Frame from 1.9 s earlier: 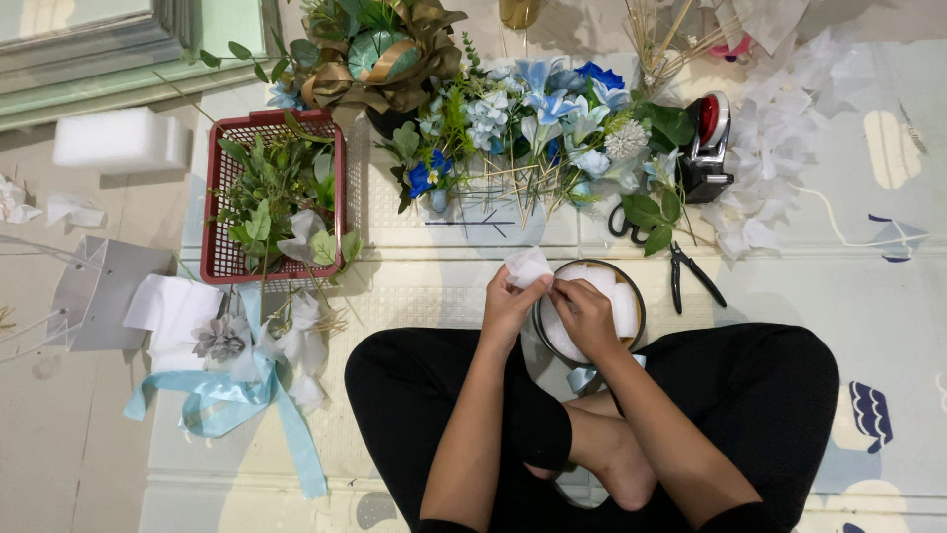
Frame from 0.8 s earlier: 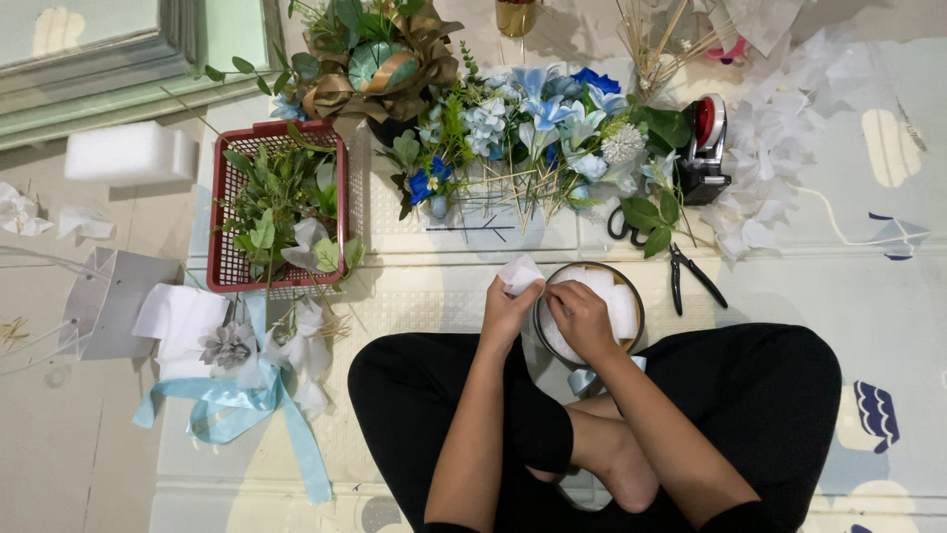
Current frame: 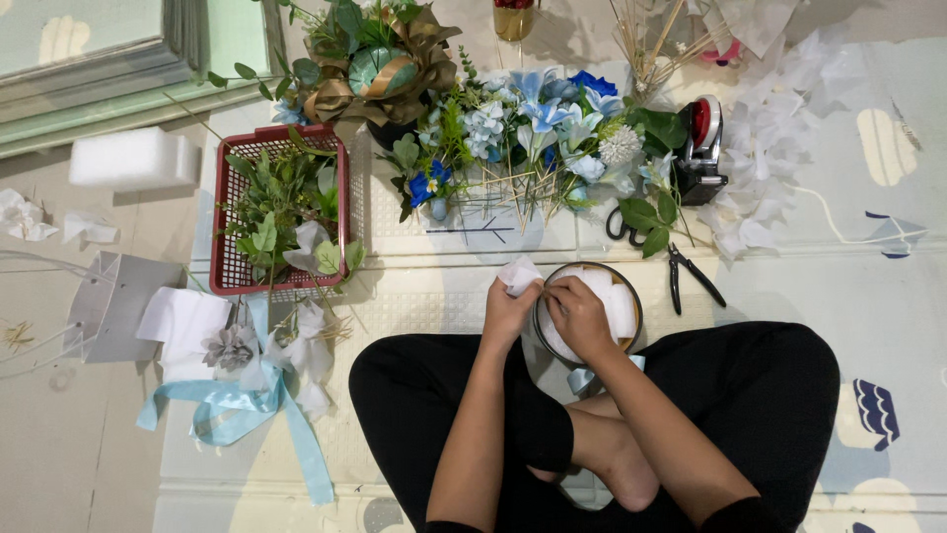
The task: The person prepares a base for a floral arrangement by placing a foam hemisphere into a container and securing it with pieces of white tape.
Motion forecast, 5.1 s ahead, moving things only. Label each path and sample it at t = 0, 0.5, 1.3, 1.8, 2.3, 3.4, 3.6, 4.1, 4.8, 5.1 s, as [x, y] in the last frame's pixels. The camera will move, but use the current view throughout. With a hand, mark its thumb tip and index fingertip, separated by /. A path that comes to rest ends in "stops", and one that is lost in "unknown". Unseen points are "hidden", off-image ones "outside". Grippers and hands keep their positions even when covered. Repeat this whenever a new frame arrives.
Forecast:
left hand: [541, 282]/[533, 277] [542, 285]/[533, 271] [542, 285]/[531, 271] [542, 284]/[532, 270] [542, 283]/[534, 272] [540, 285]/[533, 273] [539, 285]/[531, 274] [520, 271]/[492, 257] [555, 297]/[541, 271] [557, 305]/[517, 271]
right hand: [550, 295]/[546, 294] [551, 303]/[549, 290] [548, 294]/[544, 291] [550, 294]/[548, 292] [549, 296]/[548, 295] [547, 296]/[546, 292] [547, 296]/[545, 293] [549, 300]/[550, 290] [570, 325]/[566, 307] [625, 320]/[620, 304]

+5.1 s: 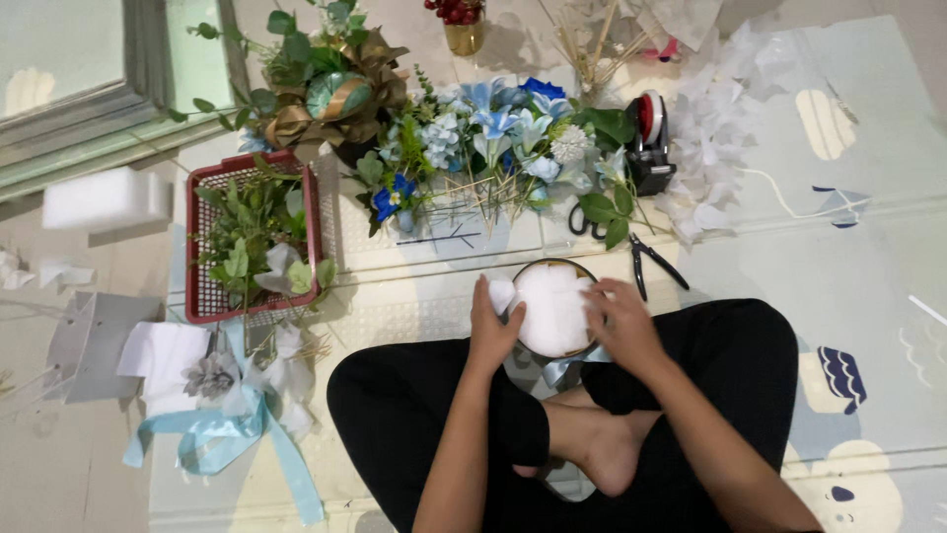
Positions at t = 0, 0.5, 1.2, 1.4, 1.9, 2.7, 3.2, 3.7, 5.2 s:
white tissue paper pick: hidden [704, 223] [723, 187] [721, 186] [718, 195] [664, 241] [632, 260] [631, 246] [504, 283]
left hand: [522, 303]/[482, 275] [502, 287]/[470, 277] [450, 283]/[454, 275] [451, 283]/[458, 275] [453, 282]/[465, 276] [490, 286]/[461, 280] [497, 286]/[473, 281] [497, 297]/[497, 292] [487, 306]/[491, 296]
right hand: [589, 311]/[583, 296] [701, 247]/[711, 242] [700, 203]/[711, 199] [700, 204]/[709, 204] [737, 206]/[741, 203] [666, 272]/[668, 260] [654, 268]/[655, 259] [644, 269]/[653, 261] [522, 303]/[525, 292]

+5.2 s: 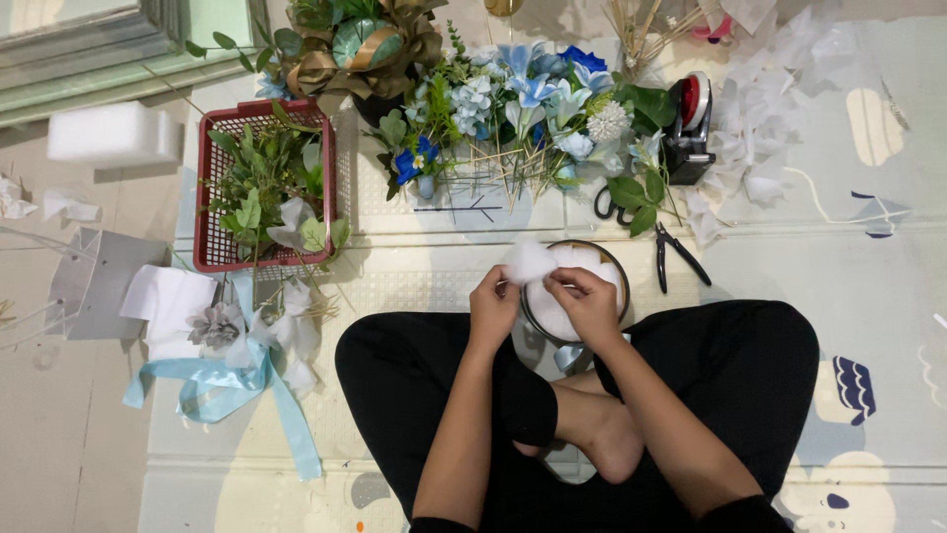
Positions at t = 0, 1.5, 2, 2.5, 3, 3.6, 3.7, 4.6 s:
left hand: [512, 283]/[517, 274] [532, 273]/[524, 270] [533, 280]/[522, 274] [533, 274]/[519, 269] [529, 278]/[511, 272] stops
right hand: [549, 285]/[553, 273] [535, 286]/[533, 281] stops

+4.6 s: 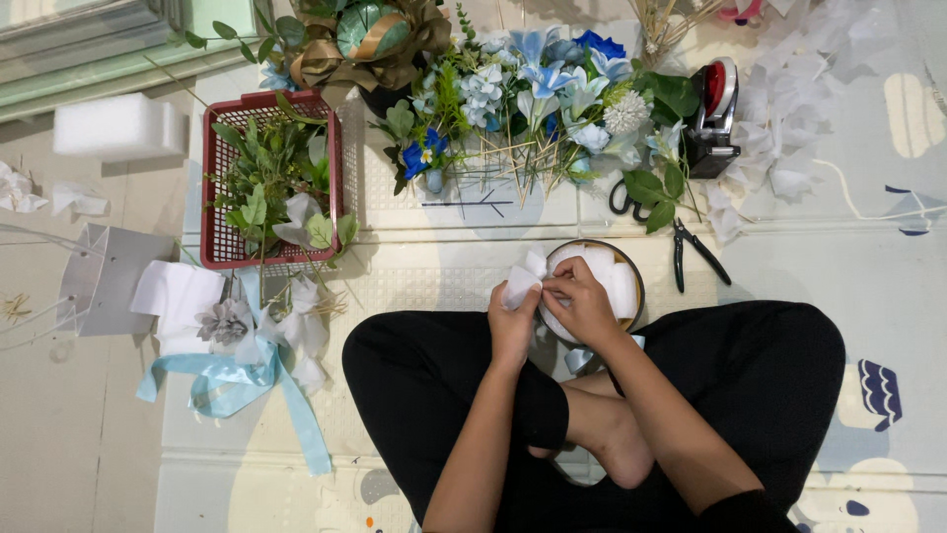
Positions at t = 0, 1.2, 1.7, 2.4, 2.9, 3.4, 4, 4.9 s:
left hand: [541, 285]/[521, 280] [540, 284]/[526, 290] [539, 287]/[525, 290] [522, 283]/[520, 285] [514, 287]/[518, 287] [520, 292]/[519, 293] [520, 277]/[503, 259] [527, 281]/[518, 256]
right hand: [545, 292]/[545, 285] [540, 292]/[540, 285] [543, 292]/[541, 284] [546, 285]/[541, 275] [538, 278]/[533, 263] [535, 263]/[535, 258] [539, 270]/[531, 256] [574, 286]/[565, 251]

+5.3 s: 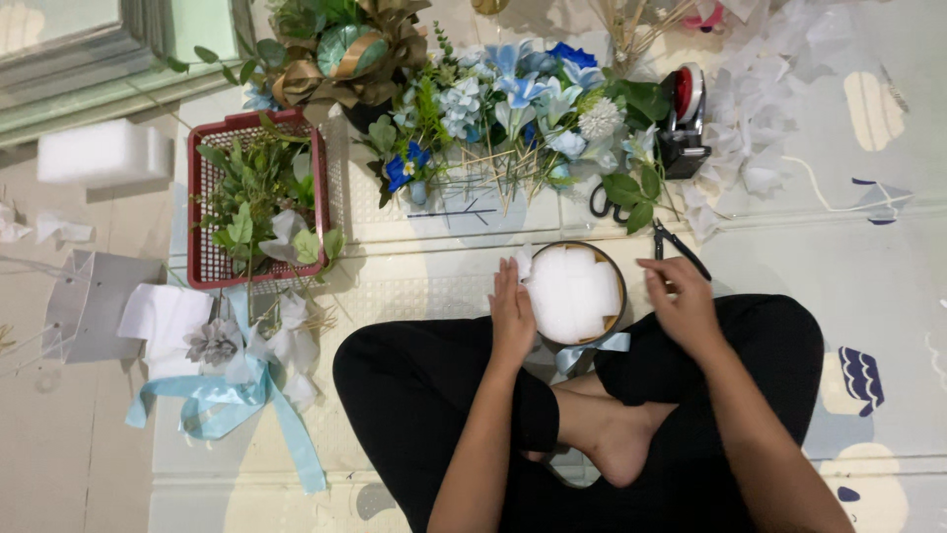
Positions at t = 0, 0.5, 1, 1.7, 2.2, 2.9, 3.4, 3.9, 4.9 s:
white tissue paper pick: [701, 218] [701, 218] [701, 215] [715, 181] [691, 231] [591, 287] [563, 248] [532, 230] [531, 226]
left hand: [520, 286]/[510, 259] [520, 285]/[515, 259] [467, 291]/[478, 279] [467, 290]/[482, 281] [459, 295]/[472, 286] [524, 288]/[524, 277] [532, 277]/[531, 255] [525, 274]/[526, 259] [518, 273]/[523, 258]
right hand: [650, 274]/[639, 262] [729, 246]/[729, 244] [719, 220]/[715, 210] [720, 208]/[721, 211] [708, 252]/[705, 255] [611, 298]/[610, 308] [574, 277]/[578, 269] [549, 259]/[551, 253] [541, 258]/[543, 254]

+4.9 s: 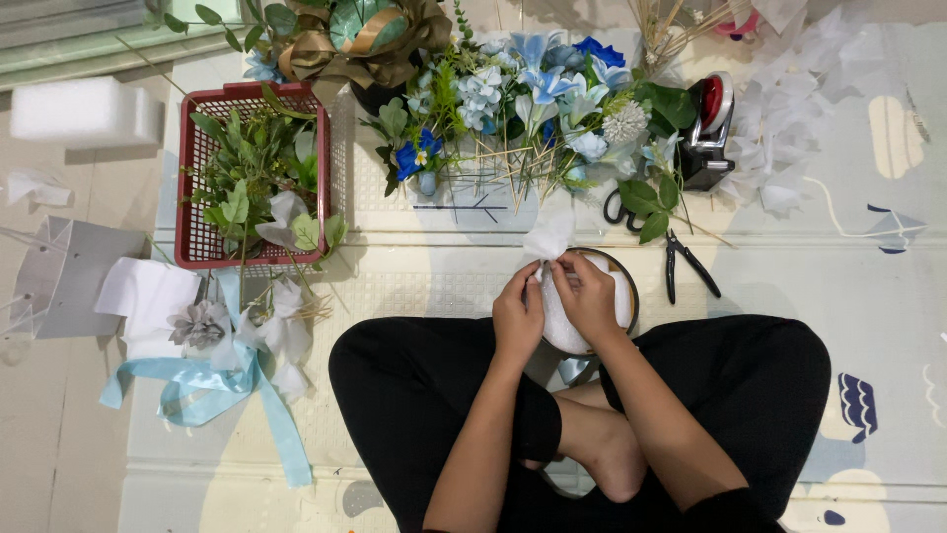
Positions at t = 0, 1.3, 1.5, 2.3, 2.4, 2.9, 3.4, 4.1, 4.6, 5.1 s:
white tissue paper pick: [550, 232] [559, 244] [559, 246] [554, 246] [554, 245] [550, 246] [550, 245] [562, 240] [566, 254] [566, 254]
left hand: [531, 279]/[537, 264] [534, 276]/[552, 260] [531, 272]/[552, 262] [544, 271]/[546, 265] [542, 273]/[546, 265] [538, 280]/[546, 267] [537, 277]/[545, 261] [543, 275]/[541, 253] [537, 288]/[534, 269] [495, 267]/[486, 255]
right hand: [555, 265]/[558, 261] [553, 269]/[551, 266] [553, 271]/[553, 266] [548, 272]/[549, 268] [548, 273]/[549, 269] [548, 275]/[552, 265] [547, 272]/[550, 269] [551, 276]/[560, 260] [622, 290]/[630, 264] [702, 255]/[710, 239]

